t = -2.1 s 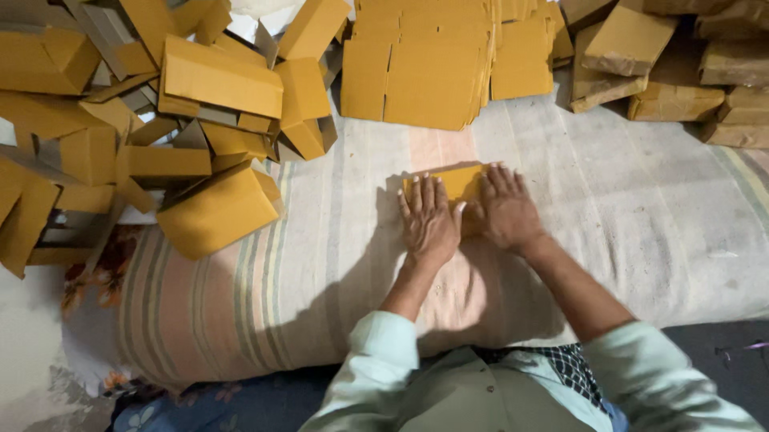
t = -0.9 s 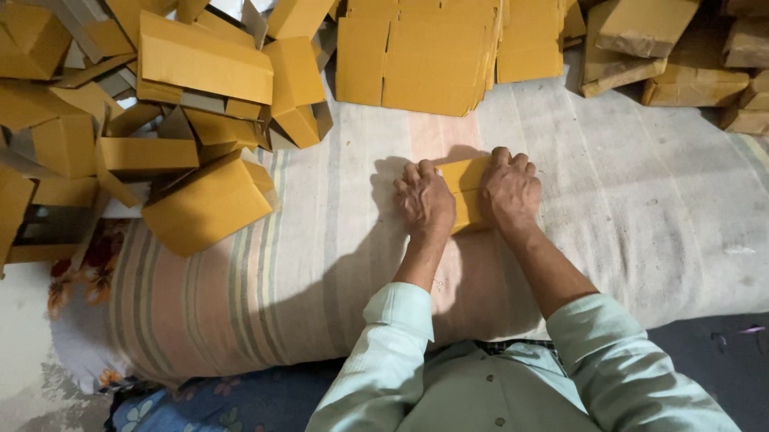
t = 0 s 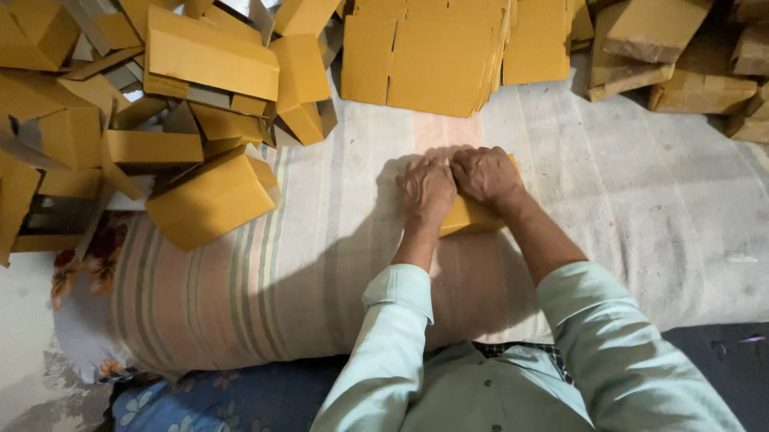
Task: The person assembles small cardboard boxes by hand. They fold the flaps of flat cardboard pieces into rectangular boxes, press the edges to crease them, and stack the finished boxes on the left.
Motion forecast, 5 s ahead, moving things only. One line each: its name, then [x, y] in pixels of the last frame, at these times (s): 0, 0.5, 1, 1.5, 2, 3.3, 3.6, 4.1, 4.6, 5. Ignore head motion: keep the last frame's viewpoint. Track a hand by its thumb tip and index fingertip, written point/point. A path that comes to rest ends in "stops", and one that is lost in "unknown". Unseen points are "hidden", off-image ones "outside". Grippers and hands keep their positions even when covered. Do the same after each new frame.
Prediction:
left hand: [446, 163]/[440, 165] [452, 175]/[428, 157] [436, 177]/[415, 157] [427, 176]/[405, 157] [423, 175]/[402, 156] [459, 243]/[452, 183] [460, 234]/[455, 174] [461, 227]/[462, 175] [456, 202]/[439, 171] [450, 176]/[441, 163]
right hand: [451, 165]/[461, 165] [474, 166]/[496, 142] [488, 166]/[509, 134] [492, 159]/[509, 127] [499, 159]/[517, 131] [487, 233]/[488, 164] [463, 231]/[462, 171] [475, 229]/[478, 176] [464, 205]/[474, 167] [441, 174]/[437, 161]

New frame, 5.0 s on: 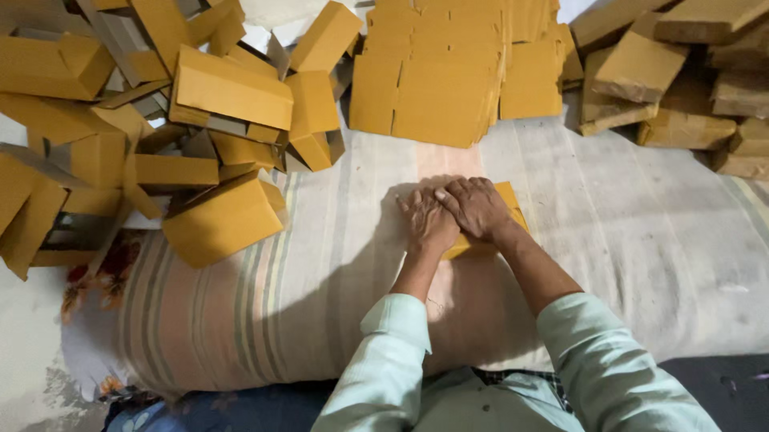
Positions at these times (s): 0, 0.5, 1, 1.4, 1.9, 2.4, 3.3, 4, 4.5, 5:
left hand: [451, 203]/[442, 191] [438, 188]/[428, 194] [471, 256]/[453, 215] [467, 261]/[459, 207] [466, 253]/[462, 205] [460, 221]/[433, 194] [453, 202]/[441, 191] stops
right hand: [442, 200]/[439, 188] [485, 183]/[494, 182] [478, 247]/[502, 194] [471, 262]/[472, 210] [477, 254]/[481, 207] [475, 233]/[486, 198] [478, 197]/[489, 184] stops

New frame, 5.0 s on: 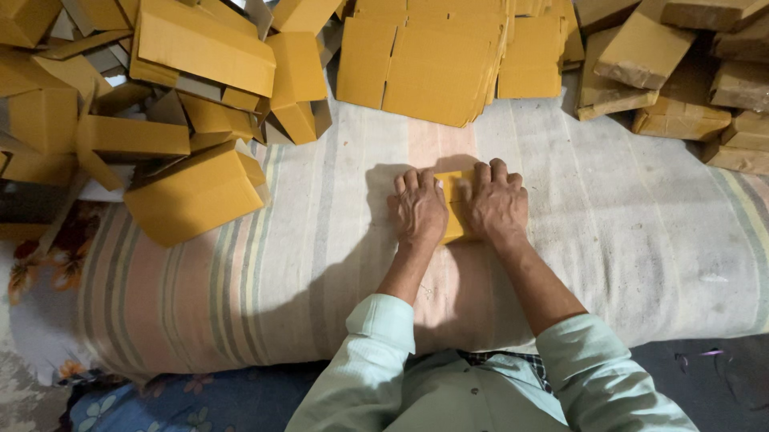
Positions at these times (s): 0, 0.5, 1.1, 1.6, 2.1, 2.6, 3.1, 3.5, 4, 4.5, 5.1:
left hand: [442, 184]/[430, 172] [443, 184]/[431, 174] [440, 173]/[432, 171] [431, 194]/[425, 174] [454, 241]/[449, 189] [449, 226]/[421, 190] [421, 207]/[399, 179] [444, 200]/[421, 171] [435, 178]/[420, 159] [426, 178]/[413, 173] [434, 171]/[421, 170]
right hand: [467, 182]/[483, 166] [470, 180]/[482, 169] [454, 175]/[461, 172] [476, 191]/[493, 158] [454, 240]/[459, 186] [473, 223]/[483, 183] [482, 192]/[495, 160] [468, 191]/[486, 160] [468, 168]/[481, 153] [481, 165]/[496, 151] [456, 163]/[465, 166]

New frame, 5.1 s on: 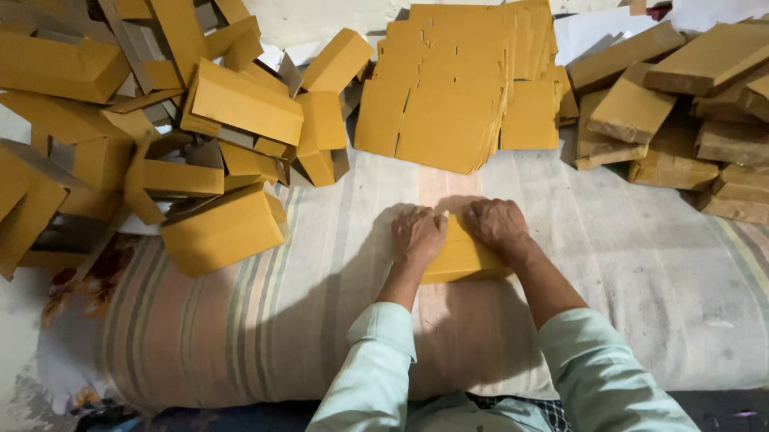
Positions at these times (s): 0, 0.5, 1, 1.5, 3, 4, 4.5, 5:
left hand: [443, 214]/[430, 213] [456, 237]/[432, 214] [447, 237]/[429, 210] [446, 222]/[425, 217] [412, 272]/[381, 248] outside/[315, 427] outside/[366, 420] [437, 167]/[446, 168]
right hand: [464, 207]/[472, 210] [472, 236]/[492, 207] [480, 231]/[503, 206] [474, 220]/[505, 201] [506, 263]/[515, 237] [482, 239]/[476, 233] [477, 242]/[479, 230] [483, 243]/[487, 230]

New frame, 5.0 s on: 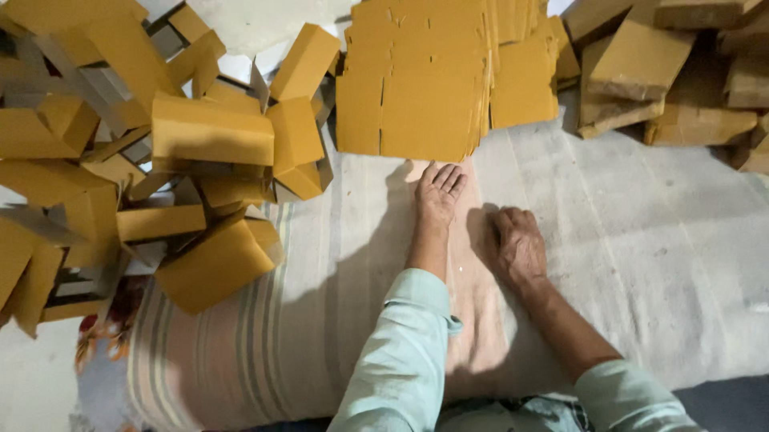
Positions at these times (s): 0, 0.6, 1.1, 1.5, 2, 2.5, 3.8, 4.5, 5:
larger yellow cardboard box: [405, 116] [401, 115] [462, 217] [478, 239] [472, 253] [480, 232] [492, 226] [495, 230] [500, 225]
left hand: [431, 154]/[443, 151] [432, 133]/[439, 143] [457, 278]/[460, 278] [368, 238]/[367, 224] [382, 271]/[365, 230] [452, 284]/[385, 205] [447, 230]/[441, 210] [453, 225]/[445, 199] [464, 214]/[450, 187]
right hand: [489, 230]/[492, 215] [489, 226]/[488, 216] [519, 238]/[512, 233] [566, 238]/[546, 224] [596, 244]/[543, 210] [585, 200]/[537, 185] [547, 211]/[545, 202] [545, 217]/[548, 173] [473, 208]/[477, 172]

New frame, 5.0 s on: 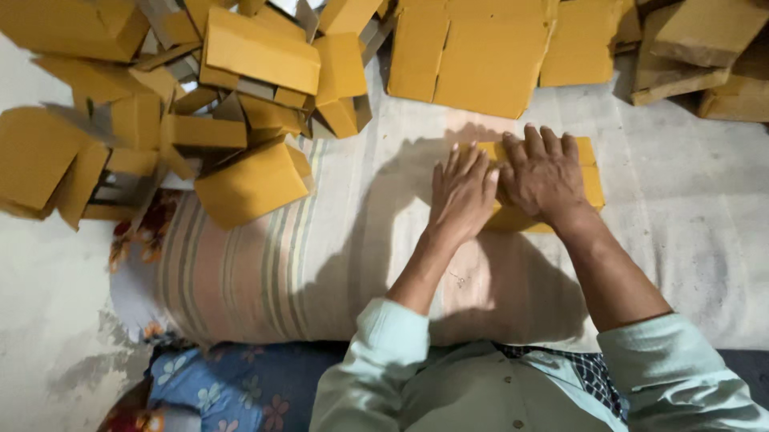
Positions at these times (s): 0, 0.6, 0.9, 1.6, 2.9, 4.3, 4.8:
left hand: [495, 172]/[485, 146] [513, 148]/[497, 132] [486, 152]/[475, 143] [492, 151]/[473, 135] [483, 158]/[471, 149] [499, 241]/[506, 172] [493, 232]/[470, 169]
right hand: [505, 168]/[514, 134] [523, 161]/[543, 143] [558, 151]/[573, 140] [541, 154]/[562, 125] [566, 152]/[581, 131] [521, 214]/[523, 165] [540, 233]/[574, 159]

